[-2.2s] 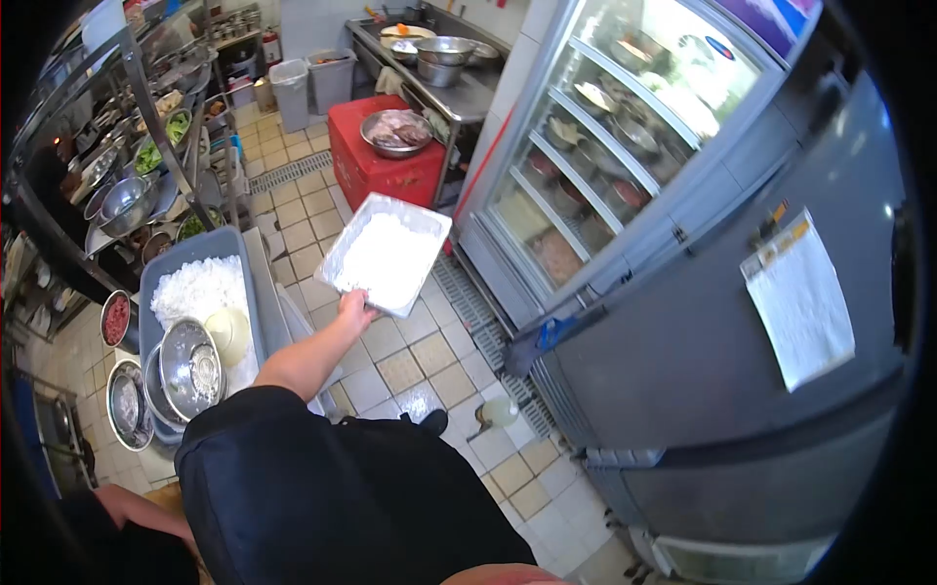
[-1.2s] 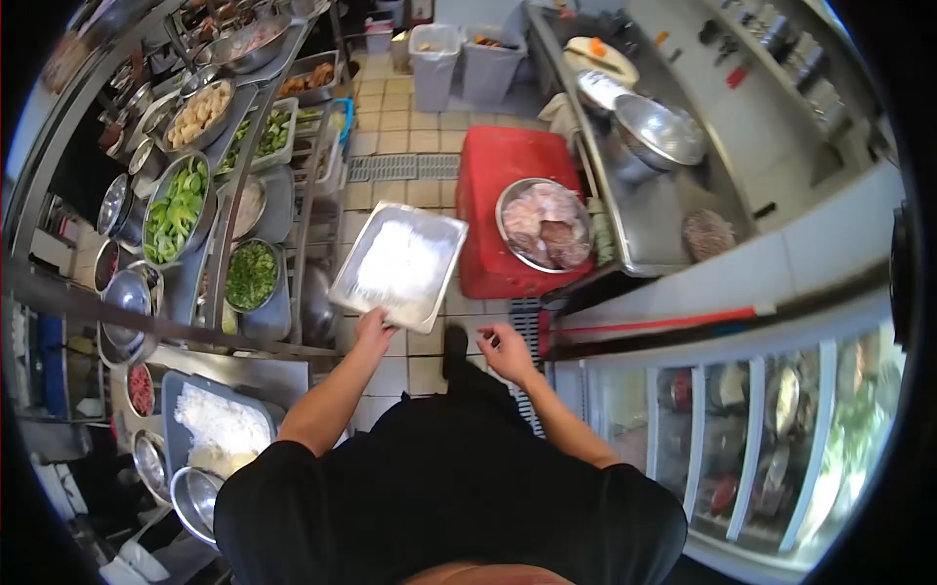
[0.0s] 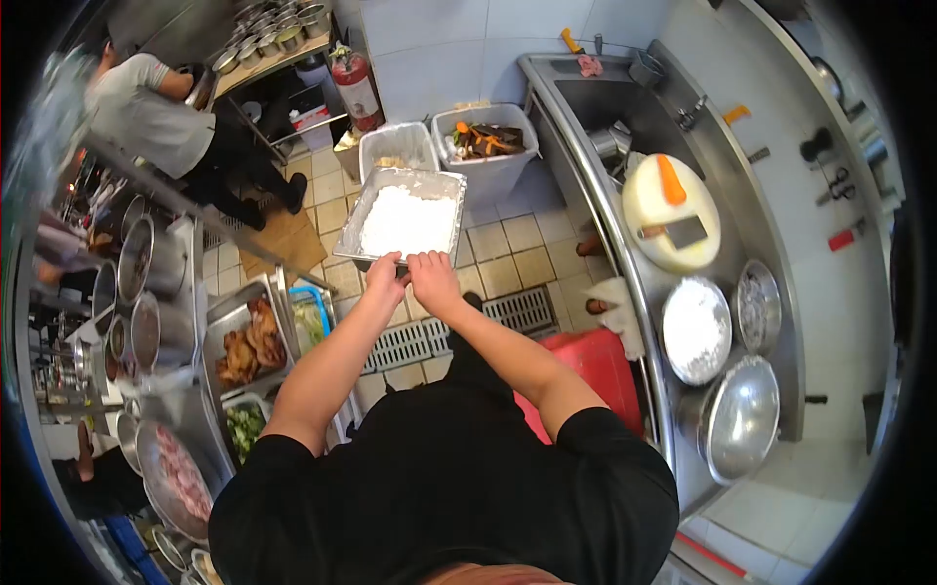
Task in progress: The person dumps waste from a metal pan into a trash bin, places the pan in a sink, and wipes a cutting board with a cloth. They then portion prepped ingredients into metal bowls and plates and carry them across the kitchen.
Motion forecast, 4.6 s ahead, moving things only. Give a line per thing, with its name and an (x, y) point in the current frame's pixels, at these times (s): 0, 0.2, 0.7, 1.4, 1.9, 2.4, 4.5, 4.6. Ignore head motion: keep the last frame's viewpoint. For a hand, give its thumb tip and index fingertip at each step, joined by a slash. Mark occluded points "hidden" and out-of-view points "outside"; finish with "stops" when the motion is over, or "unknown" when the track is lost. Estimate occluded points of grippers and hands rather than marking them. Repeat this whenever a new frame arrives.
rectangular metal pan: (404, 218) (431, 134) (488, 119) (491, 128) (486, 83) (609, 59) hidden hidden
left hand: (398, 252)/(392, 253) (431, 165)/(429, 167) (435, 205)/(438, 211) (424, 207)/(426, 213) (388, 239)/(391, 245) (350, 272)/(353, 278) (542, 556)/(547, 552) (558, 559)/(558, 555)
right hand: (414, 273)/(416, 265) (443, 170)/(448, 168) (525, 122)/(522, 130) (536, 139)/(526, 148) (519, 95)/(531, 111) (635, 58)/(654, 75) (352, 545)/(347, 540) (374, 584)/(369, 580)

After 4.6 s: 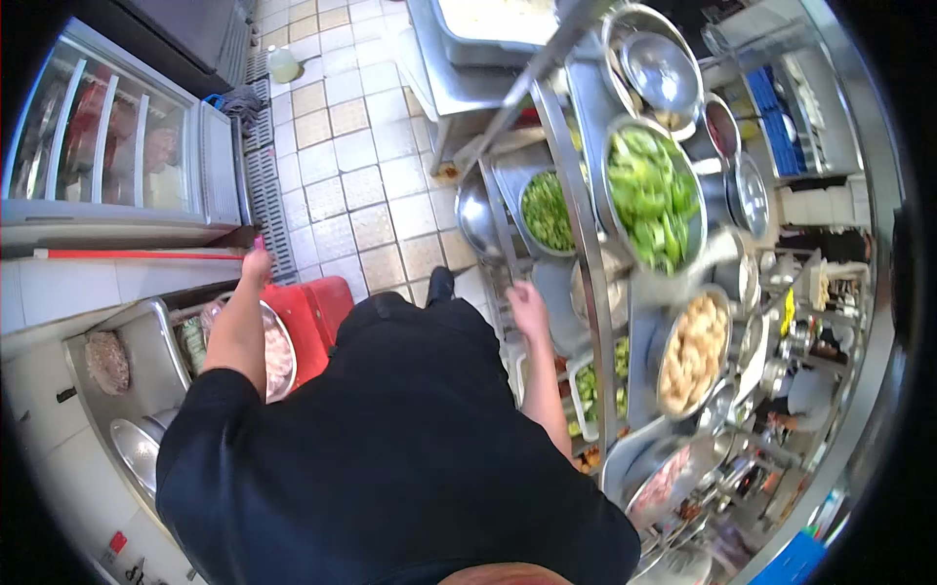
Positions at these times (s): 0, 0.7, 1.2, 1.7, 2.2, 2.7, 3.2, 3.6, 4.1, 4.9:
left hand: (274, 258)/(275, 263) (246, 78)/(249, 79) outside outside outside outside (702, 29)/(700, 31) (700, 45)/(696, 46) (755, 139)/(752, 138) (740, 143)/(737, 138)
right hand: (510, 293)/(516, 286) outside outside outside outside outside/(646, 2) (607, 19)/(601, 18) (707, 97)/(698, 96) (700, 59)/(695, 46) (777, 42)/(774, 31)

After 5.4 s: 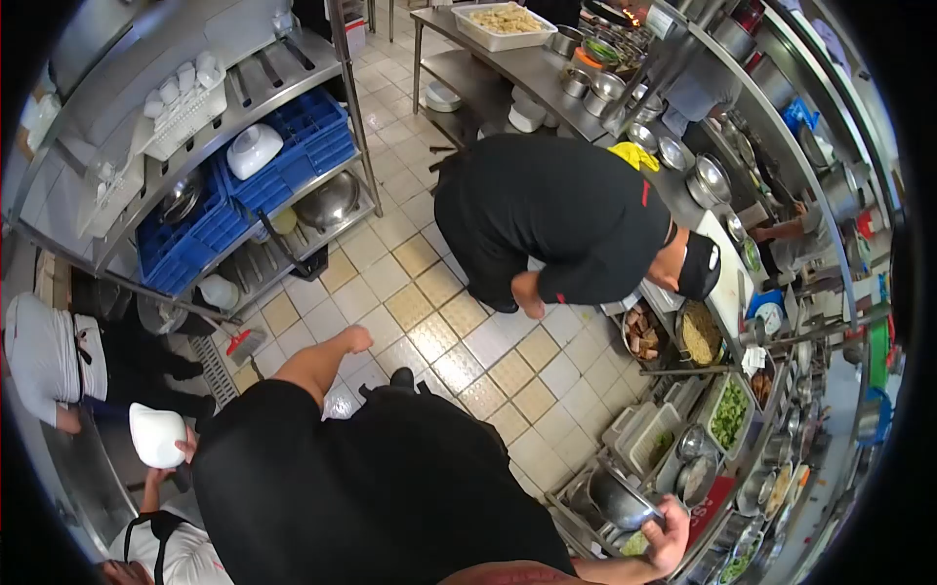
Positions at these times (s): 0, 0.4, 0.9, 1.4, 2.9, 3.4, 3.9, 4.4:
steel mixing bowl: (627, 500) (593, 452) (572, 449) (591, 486) (716, 251) (693, 149) hidden hidden
left hand: (361, 349)/(359, 348) (348, 341)/(345, 342) (352, 325)/(348, 331) (376, 339)/(373, 341) (517, 294)/(516, 295) (514, 324)/(513, 324) unknown
right hand: (647, 528)/(657, 520) (629, 493)/(641, 479) (604, 491)/(623, 477) (609, 529)/(628, 521) (723, 269)/(726, 263) (705, 160)/(702, 157) unknown

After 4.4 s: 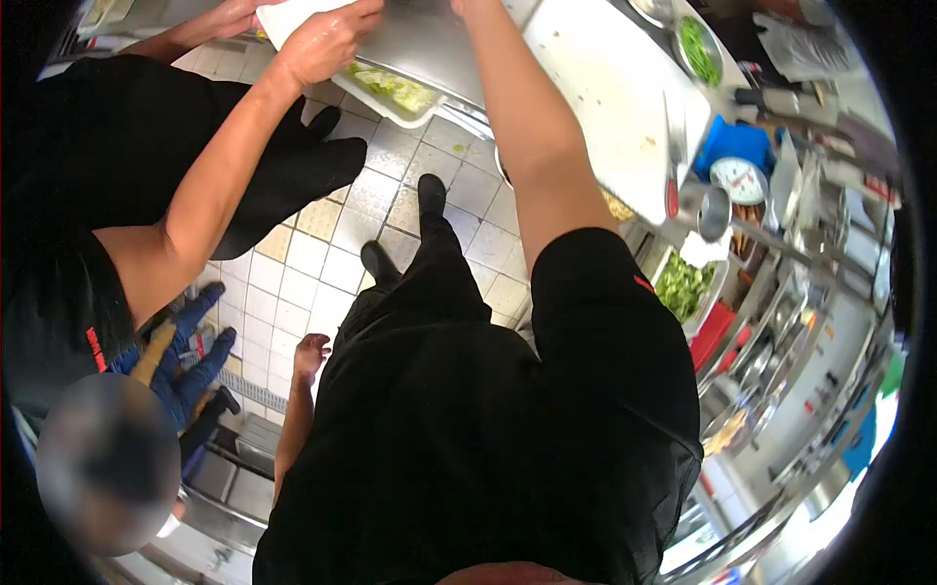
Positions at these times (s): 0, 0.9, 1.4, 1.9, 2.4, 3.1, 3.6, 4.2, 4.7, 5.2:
small shallow steel dish: hidden (561, 382) (596, 375) stops
left hand: (324, 340)/(327, 339) (330, 342)/(332, 339) (370, 407)/(368, 405) (362, 433)/(358, 432) (327, 436)/(329, 437) (302, 426)/(302, 425) (294, 417)/(297, 417) (274, 405)/(274, 403) (315, 393)/(315, 394) (298, 361)/(300, 359)
right hand: outside (552, 387)/(550, 384) (582, 374)/(579, 364) (594, 346)/(589, 335) (508, 386)/(507, 389) (463, 425)/(464, 423) (466, 451)/(464, 455) (475, 402)/(475, 403) (493, 375)/(492, 375) (483, 360)/(481, 360)

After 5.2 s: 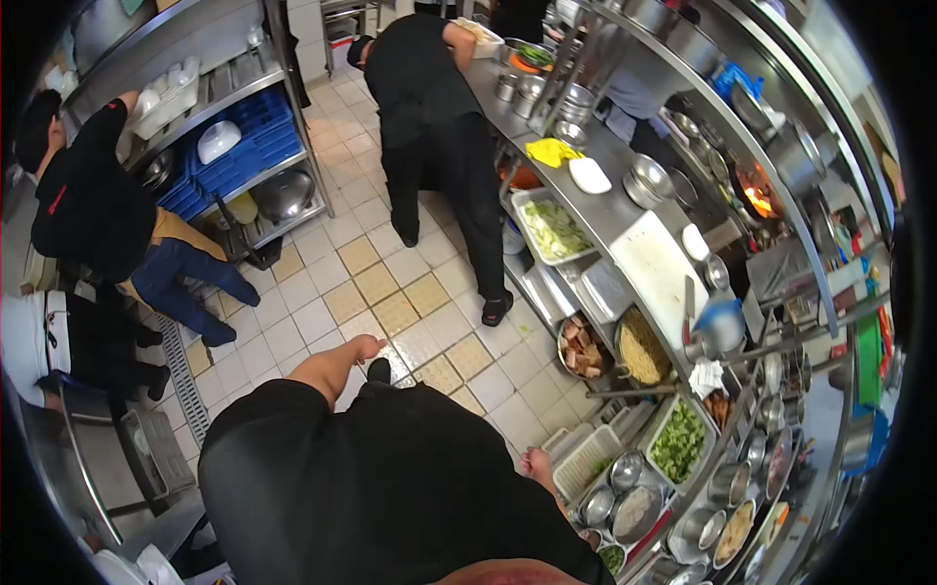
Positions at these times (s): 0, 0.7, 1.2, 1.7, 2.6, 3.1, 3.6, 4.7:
left hand: (387, 342)/(376, 350) (314, 323)/(310, 323) (302, 325)/(302, 323) (303, 288)/(304, 296) (285, 285)/(276, 273) (306, 330)/(303, 330) (300, 328)/(300, 331) (533, 201)/(532, 207)
right hand: (524, 447)/(520, 448) (481, 375)/(478, 377) (474, 318)/(473, 320) (482, 344)/(483, 350) (479, 309)/(476, 312) (515, 349)/(514, 354) (479, 311)/(482, 314) (707, 296)/(725, 294)

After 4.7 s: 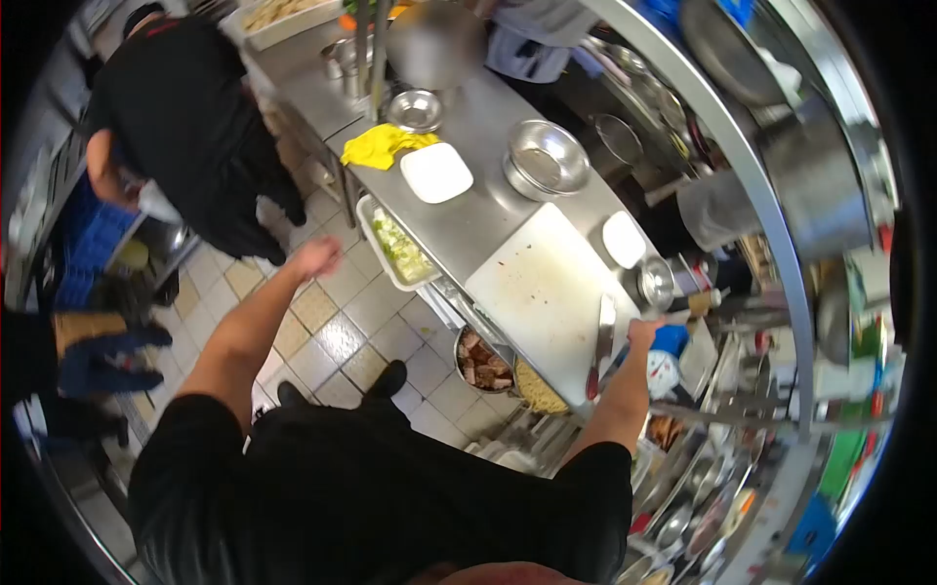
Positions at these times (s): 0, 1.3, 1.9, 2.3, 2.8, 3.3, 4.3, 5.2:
round steel bowl: (653, 281) (581, 266) (452, 75) (400, 23) stops
yellow cloth: (384, 145) (384, 145) (384, 145) (391, 142) (401, 152) (424, 53) (422, 20) (420, 48)
left hand: (336, 244)/(338, 250) (453, 231)/(448, 245) (408, 67)/(411, 70) (367, 144)/(375, 128) (364, 150)/(372, 148) (283, 216)/(282, 219) (241, 213)/(245, 215) (253, 229)/(252, 239)
right hand: (636, 322)/(664, 317) (586, 315)/(586, 305) (479, 165)/(495, 153) (434, 175)/(459, 160) (373, 147)/(393, 131) (416, 41)/(427, 24) outside/(424, 1) (401, 65)/(407, 50)

